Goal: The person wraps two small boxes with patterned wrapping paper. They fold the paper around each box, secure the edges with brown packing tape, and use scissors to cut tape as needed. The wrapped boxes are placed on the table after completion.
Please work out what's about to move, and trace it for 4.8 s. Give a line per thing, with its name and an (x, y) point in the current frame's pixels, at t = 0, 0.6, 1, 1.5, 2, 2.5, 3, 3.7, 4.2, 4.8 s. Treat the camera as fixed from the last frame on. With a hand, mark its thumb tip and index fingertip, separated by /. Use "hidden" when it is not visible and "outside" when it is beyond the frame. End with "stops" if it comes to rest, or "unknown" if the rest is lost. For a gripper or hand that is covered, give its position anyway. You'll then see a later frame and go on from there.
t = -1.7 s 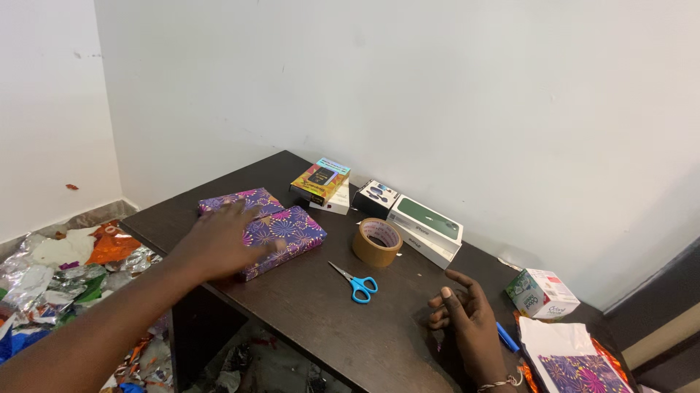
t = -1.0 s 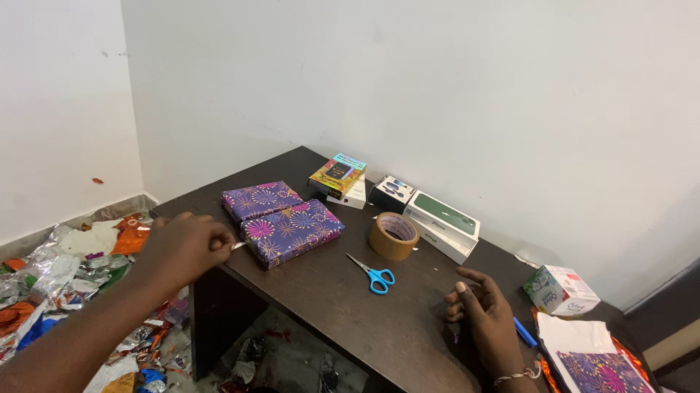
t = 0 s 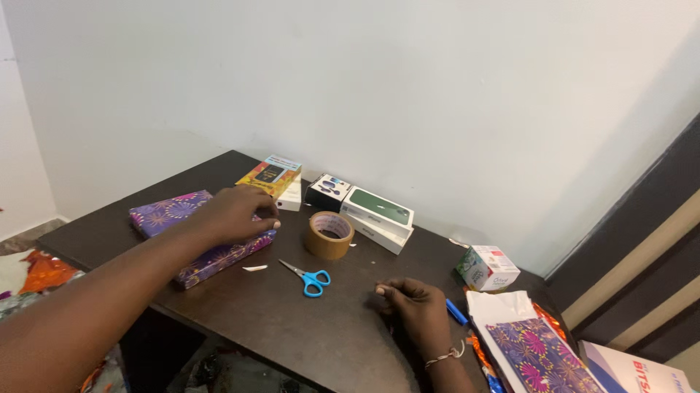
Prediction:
green and white iPhone box: (377, 209) (380, 208) (378, 209) (385, 218) (395, 264) (390, 300) (394, 301) (393, 301) (363, 277) (363, 277)
purple fireworks wrapping paper sheet: (540, 356) (540, 356) (540, 356) (540, 356) (540, 356) (540, 356) (540, 356) (542, 378) (442, 315) (390, 323)
left hand: (278, 227)/(270, 216) (280, 233)/(268, 228) (279, 235)/(269, 228) (280, 233)/(270, 229) (277, 234)/(264, 224) (349, 300)/(359, 275) (355, 318)/(371, 297) (354, 317)/(369, 297) (358, 302)/(361, 292) (352, 305)/(352, 299)
right hand: (381, 288)/(379, 285) (386, 236)/(390, 216) (378, 237)/(391, 206) (391, 245)/(397, 225) (402, 299)/(406, 269) (386, 338)/(395, 304) (434, 327)/(432, 311) (508, 360)/(508, 348) (494, 313)/(491, 294) (430, 319)/(451, 304)

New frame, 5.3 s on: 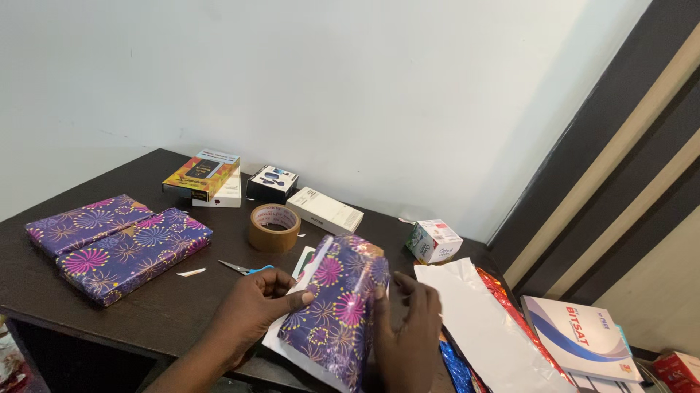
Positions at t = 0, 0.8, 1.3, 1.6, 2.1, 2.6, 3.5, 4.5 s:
green and white iPhone box: (305, 261) (354, 280) (351, 241) (346, 229) (351, 228) stops
purple fireworks wrapping paper sheet: (334, 309) (288, 281) (298, 283) (311, 291) (298, 284) (282, 298) (296, 320) (327, 300)
black and white earbuds box: (272, 184) (272, 184) (272, 184) (272, 184) (268, 184) (268, 184) (283, 252) (280, 252)
left hand: (308, 297)/(303, 294) (258, 270)/(270, 277) (262, 280)/(281, 276) (284, 309)/(276, 314) (284, 301)/(284, 287) (282, 297)/(283, 282) (267, 266)/(273, 245) (253, 247)/(265, 244)
right hand: (378, 288)/(400, 274) (341, 313)/(340, 272) (369, 263)/(365, 243) (359, 248)/(365, 238) (274, 198)/(281, 186) (277, 190)/(283, 191) (308, 287)/(299, 263) (292, 331)/(328, 302)

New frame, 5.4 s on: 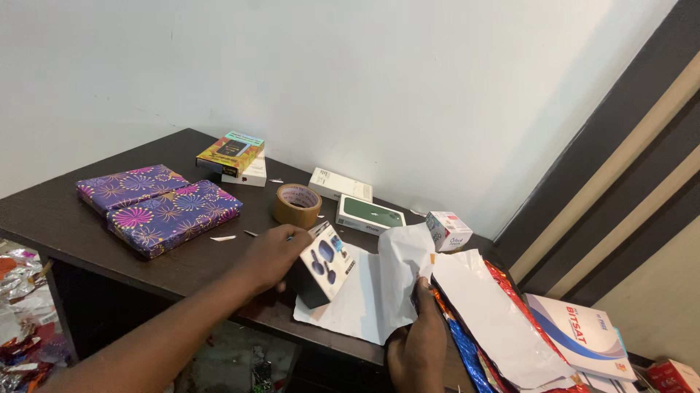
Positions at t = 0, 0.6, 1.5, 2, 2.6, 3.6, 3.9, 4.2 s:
purple fireworks wrapping paper sheet: (372, 286) (378, 275) (356, 267) (353, 276) (345, 276) (343, 280) (348, 269) (345, 268)
black and white earbuds box: (322, 264) (352, 272) hidden hidden hidden hidden hidden (338, 254)
left hand: (309, 236)/(305, 242) (351, 277)/(327, 249) (331, 268)/(327, 285) (343, 272)/(334, 275) (332, 265)/(324, 272) (313, 260)/(310, 261) (349, 226)/(339, 221) (366, 228)/(354, 219)
right hand: (428, 280)/(409, 277) (429, 283)/(410, 274) (361, 282)/(371, 272) (363, 288)/(369, 256) (354, 292)/(364, 264) (351, 291)/(345, 257) (352, 287)/(365, 245) (366, 279)/(369, 254)

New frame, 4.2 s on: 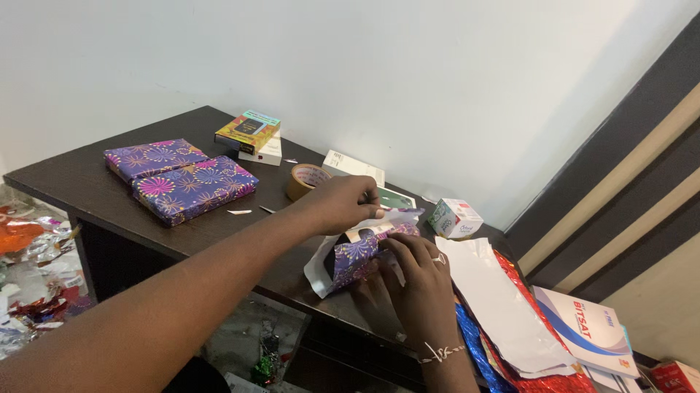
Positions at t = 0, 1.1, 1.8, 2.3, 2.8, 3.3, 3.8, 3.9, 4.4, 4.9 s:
purple fireworks wrapping paper sheet: (359, 253) (346, 241) (340, 225) (369, 230) (369, 235) (372, 237) (379, 235) stops
black and white earbuds box: (355, 237) hidden (373, 233) (366, 275) (360, 267) (365, 260) (370, 255) stops
left hand: (382, 215)/(370, 207) (349, 253)/(342, 217) (326, 273)/(332, 237) (324, 244)/(349, 231) (329, 298)/(335, 262) (322, 288)/(317, 282) (339, 261)/(337, 247) (340, 261)/(337, 248) (340, 268)/(359, 252) (339, 258)/(358, 250)
right hand: (379, 265)/(385, 240) (363, 250)/(369, 215) (372, 257)/(378, 218) (357, 313)/(372, 273) (365, 294)/(367, 268) (373, 283)/(368, 260) (366, 291)/(372, 261) (367, 288)/(372, 261) (370, 288)/(371, 261) (365, 286)/(378, 262)

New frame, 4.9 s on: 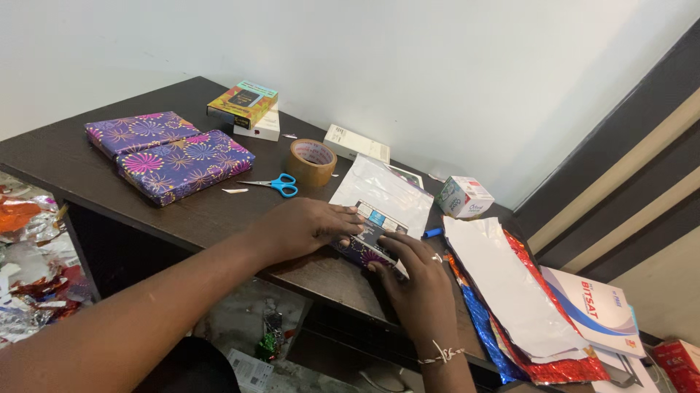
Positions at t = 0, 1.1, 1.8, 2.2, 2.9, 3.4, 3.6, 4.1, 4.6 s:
purple fireworks wrapping paper sheet: (382, 207) (380, 203) (380, 201) (380, 200) (377, 197) (360, 213) (364, 220) (378, 226) (372, 224)
black and white earbuds box: (377, 229) (374, 226) (378, 225) (381, 230) (376, 230) (352, 237) (352, 242) (344, 233) (357, 235)
left hand: (342, 237)/(362, 229) (338, 236)/(347, 226) (363, 253)/(375, 235) (363, 251)/(371, 238) (364, 251)/(372, 238) (354, 245)/(369, 232) (353, 248)/(361, 233) (346, 243)/(337, 217) (339, 242)/(346, 230)
right hand: (370, 266)/(384, 240) (377, 260)/(381, 236) (376, 260)/(382, 240) (402, 198)/(404, 200) (390, 173)/(391, 163) (380, 233)/(375, 222) (373, 259)/(372, 234) (377, 262)/(374, 245) (380, 263)/(372, 245)

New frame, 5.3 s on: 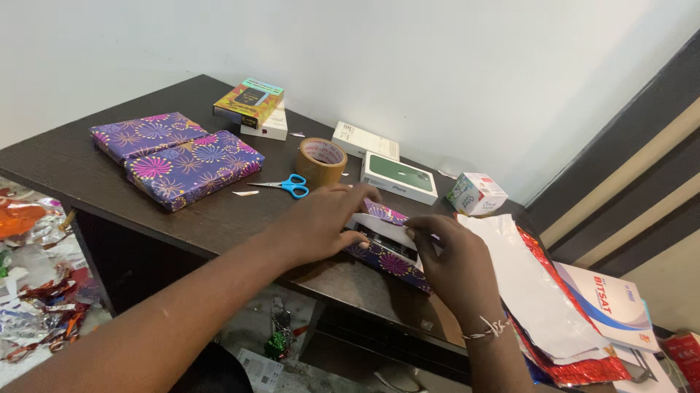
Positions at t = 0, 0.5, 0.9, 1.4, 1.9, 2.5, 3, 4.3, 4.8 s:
purple fireworks wrapping paper sheet: (386, 240) (391, 232) (386, 204) (394, 199) (387, 202) (387, 200) (412, 204) (369, 205) (369, 205)
black and white earbuds box: (388, 242) (384, 229) (387, 226) (384, 217) (379, 220) (379, 220) hidden hidden hidden
brown packing tape roll: (320, 162) (320, 162) (320, 162) (320, 162) (330, 162) (350, 134) (389, 171) (416, 185) (419, 186)
left hand: (361, 241)/(370, 200) (359, 243)/(366, 232) (358, 236)/(366, 228) (354, 231)/(366, 225) (339, 183)/(335, 159) (356, 146)/(344, 133) (393, 185)/(386, 176) (421, 223)/(410, 204) (419, 223)/(415, 214)
right hand: (408, 232)/(407, 222) (426, 204)/(423, 192) (409, 203)/(414, 189) (378, 254)/(378, 225) (376, 249)/(377, 226) (375, 250)/(378, 229) (380, 253)/(384, 231) (436, 215)/(456, 185) (440, 212)/(449, 205)

